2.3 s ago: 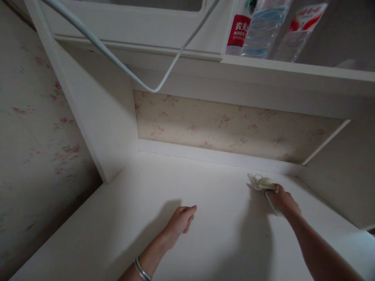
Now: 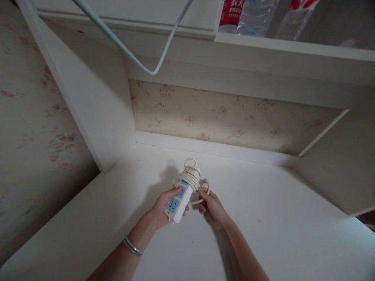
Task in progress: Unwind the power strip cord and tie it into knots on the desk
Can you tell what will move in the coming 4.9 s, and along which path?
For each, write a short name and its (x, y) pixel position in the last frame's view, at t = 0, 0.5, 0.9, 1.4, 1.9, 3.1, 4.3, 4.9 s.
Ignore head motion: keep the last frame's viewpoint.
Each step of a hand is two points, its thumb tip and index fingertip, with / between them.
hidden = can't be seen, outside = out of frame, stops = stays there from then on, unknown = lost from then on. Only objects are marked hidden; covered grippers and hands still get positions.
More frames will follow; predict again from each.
white power strip with blue sockets and cord: (181, 195) (192, 216) (180, 193) (186, 206) (179, 193) (191, 219) (183, 200) (184, 206)
left hand: (182, 187)/(190, 193) (195, 211)/(199, 211) (182, 186)/(187, 190) (188, 198)/(195, 200) (180, 185)/(186, 187) (195, 215)/(197, 214) (187, 194)/(190, 196) (188, 198)/(193, 199)

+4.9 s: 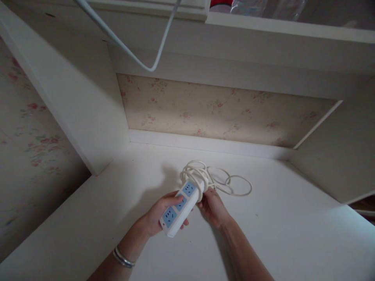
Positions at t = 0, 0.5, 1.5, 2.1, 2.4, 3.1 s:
white power strip with blue sockets and cord: (180, 206) (184, 209) (180, 196) (189, 221) (171, 188) (150, 178)
left hand: (184, 198)/(190, 198) (188, 200)/(191, 203) (181, 189)/(185, 190) (192, 217)/(197, 214) (171, 183)/(175, 183) (149, 175)/(154, 172)
right hand: (200, 184)/(199, 191) (235, 178)/(230, 176) (197, 187)/(194, 188) (221, 179)/(217, 178) (228, 179)/(229, 178) (220, 179)/(219, 179)

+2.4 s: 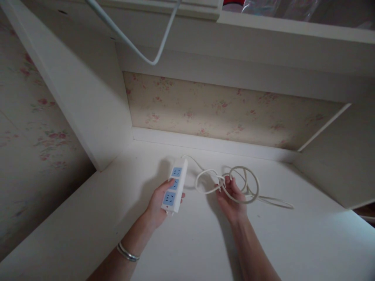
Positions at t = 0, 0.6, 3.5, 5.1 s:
white power strip with blue sockets and cord: (175, 186) (154, 175) (119, 171) (118, 170)
left hand: (176, 181)/(178, 181) (154, 172)/(158, 170) (188, 190)/(186, 193) (163, 169)/(161, 177)
right hand: (232, 179)/(233, 178) (224, 179)/(223, 179) unknown

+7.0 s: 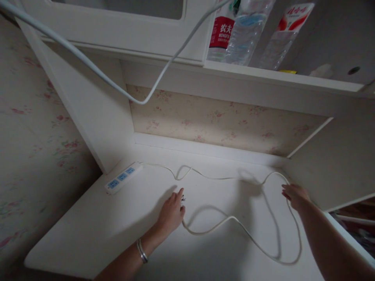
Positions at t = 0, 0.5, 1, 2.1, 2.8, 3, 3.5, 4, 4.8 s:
white power strip with blue sockets and cord: (123, 177) (123, 177) (121, 176) (123, 176) (125, 175) (125, 174) (116, 173) (114, 175) (111, 173)
left hand: (182, 207)/(183, 190) (168, 201)/(168, 198) (163, 191)/(164, 190) (167, 178)/(171, 183) (161, 178)/(168, 183) (162, 178)/(167, 189) (162, 178)/(155, 189) (181, 189)/(182, 189) (184, 183)/(179, 190)

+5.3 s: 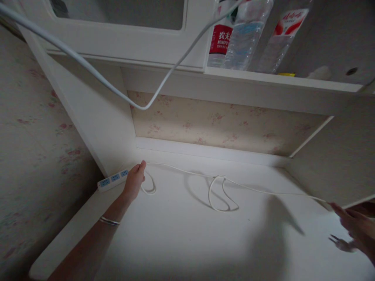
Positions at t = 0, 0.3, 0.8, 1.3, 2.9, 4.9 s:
left hand: (146, 161)/(143, 172) (152, 166)/(153, 172) (173, 182)/(175, 175) (186, 182)/(186, 183) (196, 197)/(201, 191) (219, 204)/(223, 206)

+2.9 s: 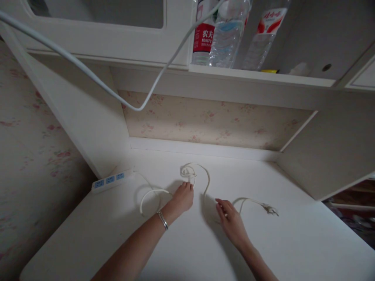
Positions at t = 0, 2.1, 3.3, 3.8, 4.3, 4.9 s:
left hand: (190, 194)/(195, 188) (213, 200)/(216, 202) (178, 204)/(176, 205) unknown
right hand: (219, 206)/(215, 201) (180, 238)/(176, 234) (162, 217)/(159, 224) (167, 216)/(165, 223) (163, 195)/(163, 198) (169, 197)/(165, 197)

